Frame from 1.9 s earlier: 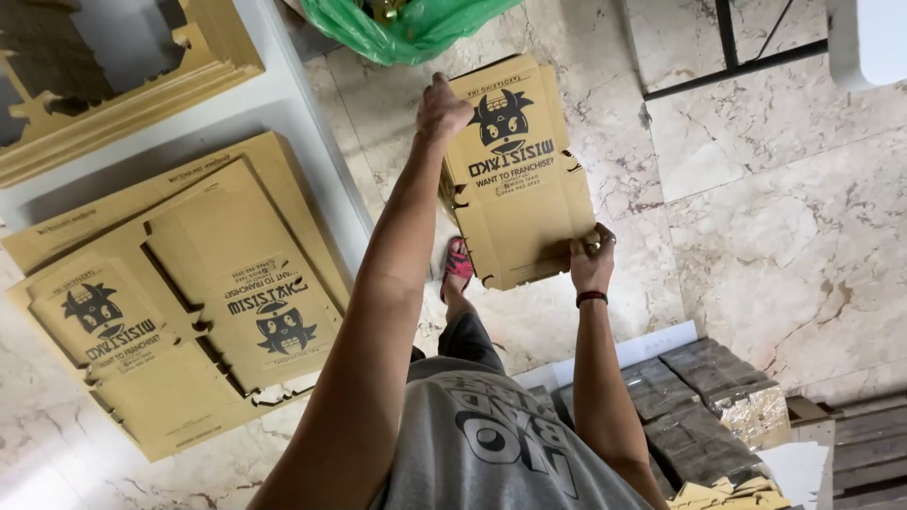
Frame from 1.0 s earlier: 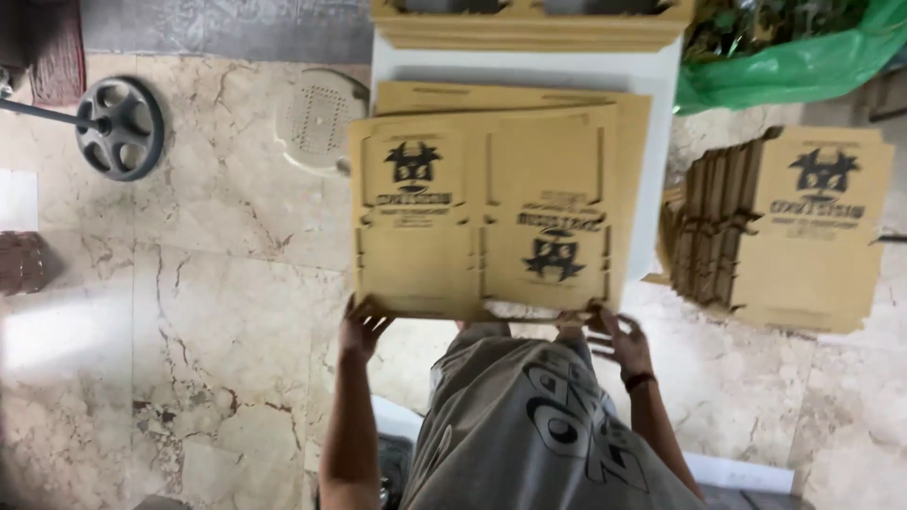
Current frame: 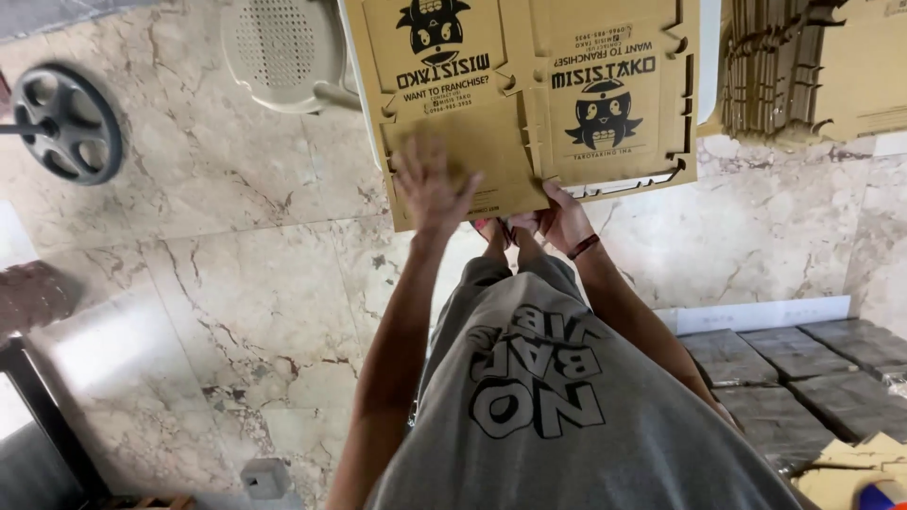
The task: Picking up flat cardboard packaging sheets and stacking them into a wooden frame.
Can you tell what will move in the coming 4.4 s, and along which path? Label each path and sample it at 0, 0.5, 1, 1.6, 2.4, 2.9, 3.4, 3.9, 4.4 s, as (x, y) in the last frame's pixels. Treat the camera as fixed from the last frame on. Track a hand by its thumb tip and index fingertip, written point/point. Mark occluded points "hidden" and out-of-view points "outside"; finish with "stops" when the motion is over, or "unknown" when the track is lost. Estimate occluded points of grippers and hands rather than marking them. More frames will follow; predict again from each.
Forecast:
die-cut cardboard sheet frame: (527, 92) (516, 107) (511, 93) (508, 96) (501, 93) (512, 99) (515, 96) (512, 105) (502, 111)
left hand: (476, 175)/(454, 153) (513, 177)/(468, 123) (515, 177)/(551, 152) (520, 179)/(528, 188) (478, 169)/(494, 123) (494, 199)/(496, 129) (480, 192)/(494, 128) (479, 190)/(493, 127) (414, 183)/(460, 163)
right hand: (544, 181)/(526, 182) (514, 211)/(518, 192) (522, 200)/(525, 203) (516, 194)/(523, 206) (508, 202)/(523, 203) (508, 195)/(504, 212) (500, 199)/(510, 214) (500, 193)/(502, 208) (454, 198)/(460, 214)

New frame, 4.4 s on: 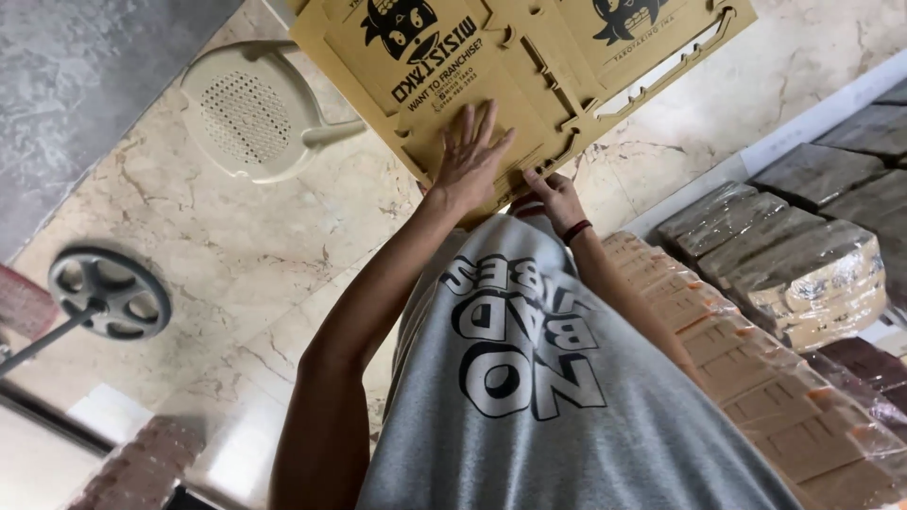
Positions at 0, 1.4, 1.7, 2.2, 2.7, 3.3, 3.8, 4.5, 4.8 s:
die-cut cardboard sheet frame: (527, 50) (540, 39) (534, 29) (526, 27) (528, 27) (523, 26) (529, 27) (535, 44) (547, 26)
left hand: (472, 172)/(508, 127) (478, 195)/(497, 137) (480, 180)/(496, 132) (343, 16)/outside (332, 30)/outside (342, 35)/(328, 6) (338, 38)/(325, 9) (415, 97)/(412, 32) (490, 188)/(539, 155)
right hand: (525, 165)/(529, 177) (693, 82)/(699, 84) (672, 70)/(684, 72) (733, 51)/(750, 40) (765, 99)/(774, 98) (640, 98)/(666, 103) (564, 151)/(562, 158) (509, 197)/(515, 200) (520, 187)/(522, 202)

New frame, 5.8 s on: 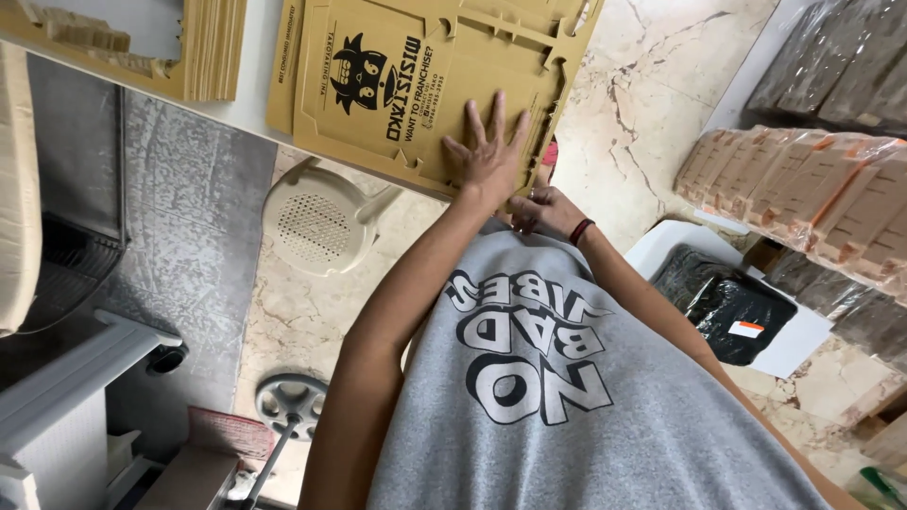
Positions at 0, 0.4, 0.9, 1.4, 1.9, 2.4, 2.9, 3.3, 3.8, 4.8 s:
die-cut cardboard sheet frame: (456, 17) (460, 32) (479, 30) (482, 22) outside (469, 3) outside (469, 3) outside (446, 2)
left hand: (492, 171)/(530, 111) (517, 174)/(541, 115) (523, 164)/(555, 110) (538, 171)/(563, 108) (529, 170)/(553, 102) (510, 154)/(554, 100) (520, 142)/(556, 101) (539, 151)/(547, 101) (589, 171)/(573, 176) (512, 167)/(474, 162)
right hand: (512, 203)/(511, 216) (518, 205)/(540, 184) (550, 191)/(549, 215) (553, 177)/(539, 199) (548, 165)/(540, 188) (549, 174)/(543, 189) (546, 173)/(543, 196) (543, 173)/(532, 198) (545, 216)/(558, 226) outside

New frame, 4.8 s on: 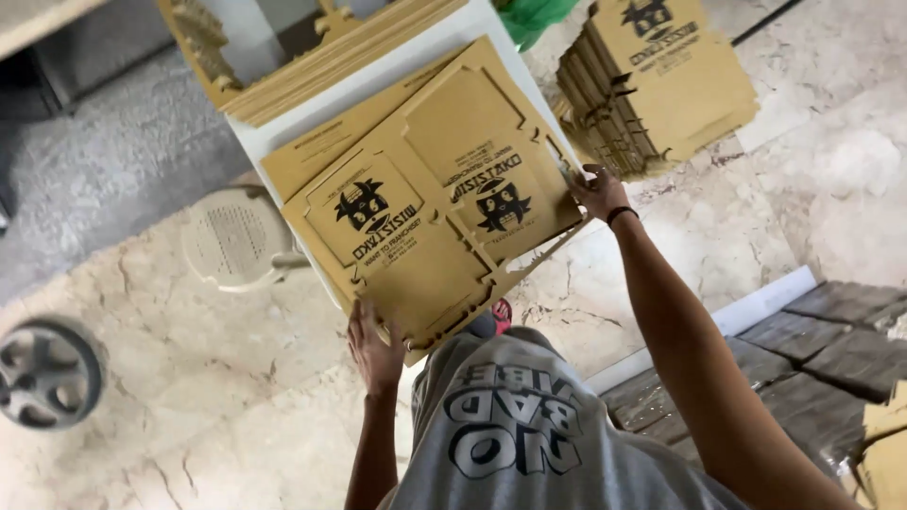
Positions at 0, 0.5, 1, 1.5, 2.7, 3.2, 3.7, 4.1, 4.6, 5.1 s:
die-cut cardboard sheet frame: (437, 201) (440, 198) (452, 206) (453, 213) (444, 207) (444, 209) (439, 207) (443, 205) (437, 194) (437, 198)
left hand: (397, 325)/(375, 302) (376, 298)/(343, 268) (377, 311)/(356, 265) (368, 306)/(368, 272) (354, 290)/(353, 258) (353, 289)/(352, 259) (350, 291)/(351, 260) (348, 287)/(350, 257) (339, 269)/(341, 250) (344, 265)/(345, 247)
right hand: (567, 192)/(584, 172) (564, 169)/(573, 138) (564, 150)/(535, 131) (570, 159)/(546, 139) (566, 146)/(537, 130) (562, 148)/(535, 132) (562, 139)/(537, 130) (553, 162)/(536, 141) (561, 135)/(536, 122) (556, 136)/(529, 121)

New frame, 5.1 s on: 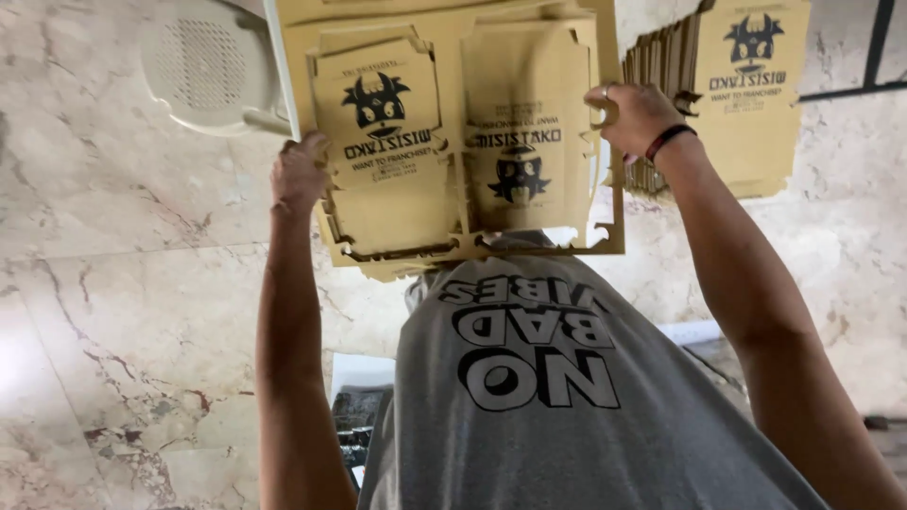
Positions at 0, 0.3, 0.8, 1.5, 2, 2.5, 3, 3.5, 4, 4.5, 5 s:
die-cut cardboard sheet frame: (453, 135) (455, 124) (453, 120) (455, 136) (451, 117) (448, 118) (443, 124) outside outside outside outside
left hand: (322, 158)/(330, 139) (307, 152)/(310, 129) (294, 167)/(297, 130) (307, 151)/(317, 136) (294, 162)/(295, 122) (285, 162)/(291, 125) (246, 147)/(263, 114) outside outside outside outside
right hand: (607, 131)/(587, 98) (616, 114)/(602, 80) (623, 102)/(623, 84) (599, 131)/(587, 98) (619, 111)/(606, 68) (616, 93)/(597, 55) (631, 85)/(616, 49) outside outside outside outside

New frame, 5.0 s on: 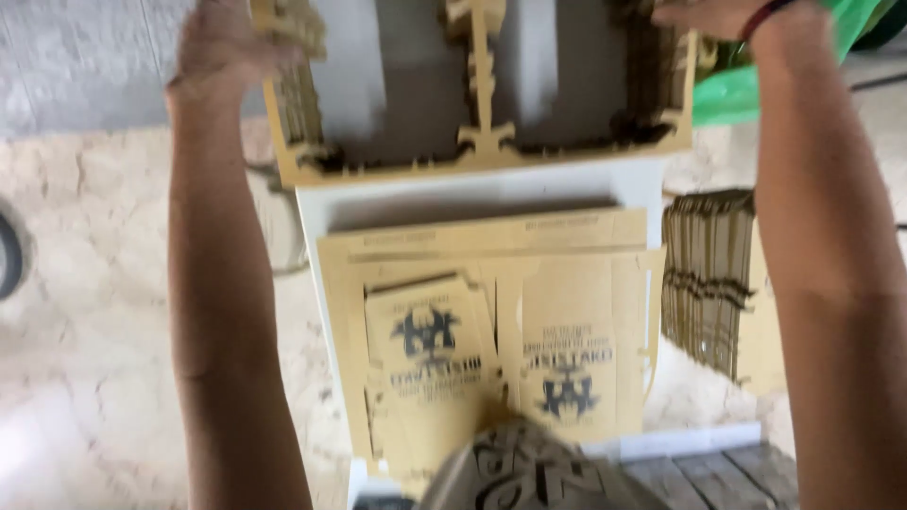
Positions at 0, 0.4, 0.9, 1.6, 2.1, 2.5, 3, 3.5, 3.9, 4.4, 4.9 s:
die-cut cardboard sheet frame: (479, 17) (484, 170) (484, 170) (484, 170) (484, 170) hidden hidden hidden hidden hidden hidden
die-cut cardboard sheet frame: (507, 357) (507, 357) (510, 354) (599, 346) outside outside outside (502, 159) stops
printed cardboard box blanks: (437, 375) (437, 375) (437, 375) (437, 375) (437, 375) (437, 375) (437, 375) (437, 375) (443, 374) (448, 397) (450, 459)
left hand: (297, 65)/outside (370, 432)/(323, 415) (402, 467)/(369, 452) (105, 475)/(115, 445) outside (272, 113)/(272, 106) (282, 124)/(258, 106) (351, 333)/(301, 310) (404, 468)/(374, 465) outside/(423, 482) outside
right hand: (653, 37)/(687, 12) (674, 354)/(683, 336) (668, 410)/(670, 402) outside outside (705, 47)/(707, 49) (695, 43)/(704, 39) (606, 313)/(599, 304) (541, 476)/(534, 435) (534, 457)/(542, 433) (543, 508)/(551, 447)

